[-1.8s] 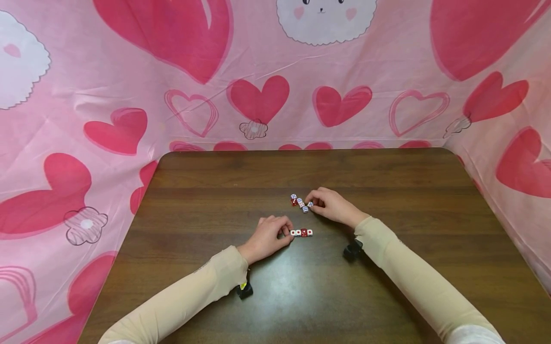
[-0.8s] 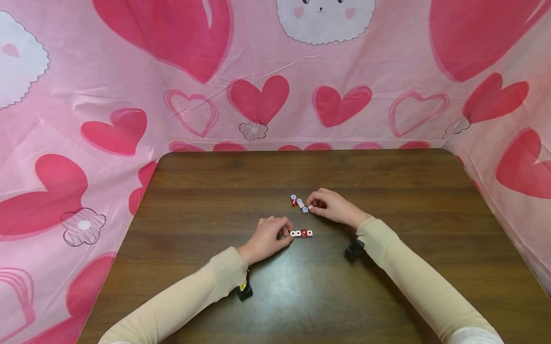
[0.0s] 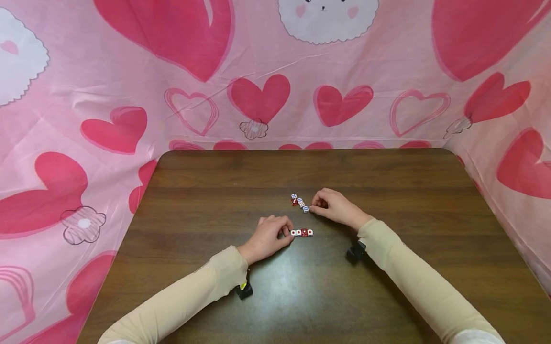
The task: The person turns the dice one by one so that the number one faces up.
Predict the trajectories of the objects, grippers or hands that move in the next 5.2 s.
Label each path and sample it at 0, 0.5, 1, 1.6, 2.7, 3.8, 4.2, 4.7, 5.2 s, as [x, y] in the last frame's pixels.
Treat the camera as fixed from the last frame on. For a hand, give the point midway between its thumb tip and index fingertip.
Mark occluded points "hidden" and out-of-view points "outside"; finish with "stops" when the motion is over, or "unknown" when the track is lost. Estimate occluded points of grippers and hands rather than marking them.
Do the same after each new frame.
white die: [312, 205] [311, 209] [313, 208] [314, 211] [318, 229] stops
left hand: [293, 237] [293, 237] [294, 237] [294, 237] [294, 237] [295, 238] [295, 238] [295, 235] [289, 205]
right hand: [312, 210] [312, 212] [313, 211] [313, 213] [318, 233] stops

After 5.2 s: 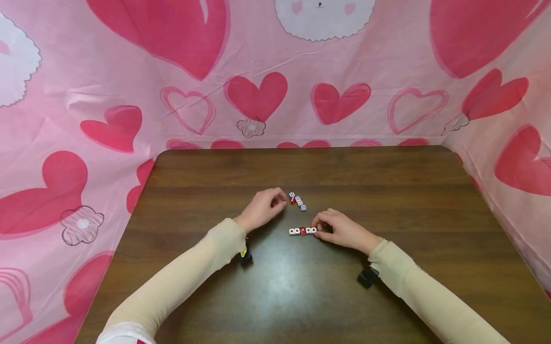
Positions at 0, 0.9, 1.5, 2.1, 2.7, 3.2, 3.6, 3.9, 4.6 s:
white die: [292, 195] [291, 194] [284, 199] [281, 203] [280, 206] stops
left hand: [286, 204] [293, 195] [286, 202] [282, 207] [282, 209] stops

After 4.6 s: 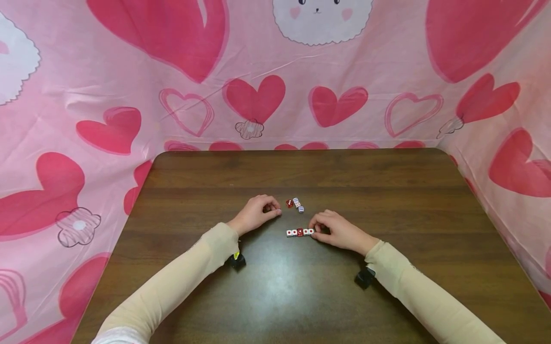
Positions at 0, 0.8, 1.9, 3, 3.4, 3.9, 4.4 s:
white die: [278, 211] [279, 221] [282, 232] stops
left hand: [280, 214] [280, 226] [283, 237] stops
right hand: [312, 235] [311, 235] [310, 236] [309, 235] [308, 231] [304, 211] [301, 213]

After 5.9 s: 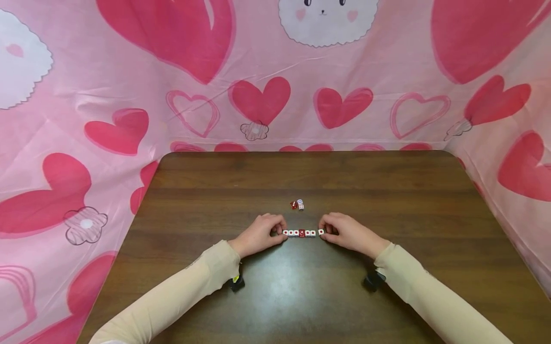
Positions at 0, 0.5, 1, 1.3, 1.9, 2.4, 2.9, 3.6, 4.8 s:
white die: [313, 233] [313, 233] [313, 233] [313, 233] [313, 231] [312, 230] [312, 227] [307, 216] [307, 215]
white die: [286, 233] [286, 233] [286, 233] [286, 233] [285, 232] [285, 230] [285, 228] [281, 217] [281, 215]
white die: [321, 232] [318, 234] [318, 232] [317, 232] [318, 230] [317, 230] [317, 227] [312, 216] [312, 215]
white die: [291, 233] [291, 233] [291, 233] [291, 233] [291, 232] [290, 230] [290, 228] [286, 216] [286, 215]
white die: [296, 233] [296, 233] [296, 233] [296, 233] [296, 231] [296, 230] [295, 228] [291, 216] [291, 215]
red die: [302, 234] [302, 234] [302, 234] [302, 234] [301, 231] [301, 231] [300, 228] [296, 217] [297, 216]
white die: [307, 233] [307, 233] [307, 233] [307, 233] [307, 231] [307, 230] [306, 228] [302, 216] [302, 215]
left hand: [286, 237] [286, 237] [286, 237] [286, 237] [286, 236] [288, 235] [287, 232] [284, 220] [284, 217]
right hand: [322, 236] [319, 238] [319, 238] [317, 237] [316, 236] [314, 236] [314, 232] [309, 220] [297, 200]

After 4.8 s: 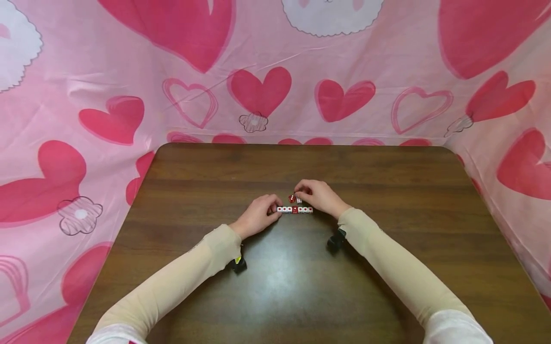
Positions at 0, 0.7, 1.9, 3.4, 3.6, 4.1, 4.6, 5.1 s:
white die: [297, 194] [307, 195] [311, 199] [316, 209] stops
left hand: [282, 212] [281, 212] [281, 212] [296, 200] [302, 201] [298, 199] stops
right hand: [295, 194] [306, 197] [311, 201] [315, 213] stops

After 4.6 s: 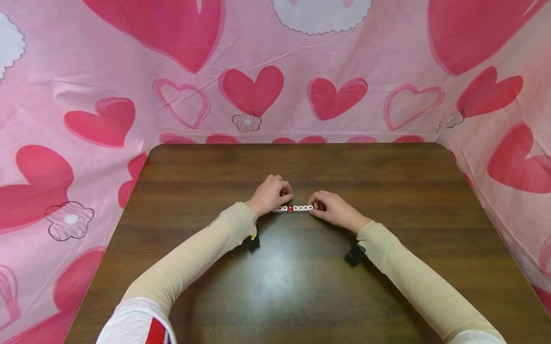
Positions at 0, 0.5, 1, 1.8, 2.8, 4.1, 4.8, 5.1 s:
white die: [289, 195] [288, 196] [288, 195] [286, 197] hidden [274, 198] [269, 209] [270, 209]
left hand: [292, 198] [291, 199] [291, 198] [290, 199] [288, 197] [275, 201] [271, 212] [272, 212]

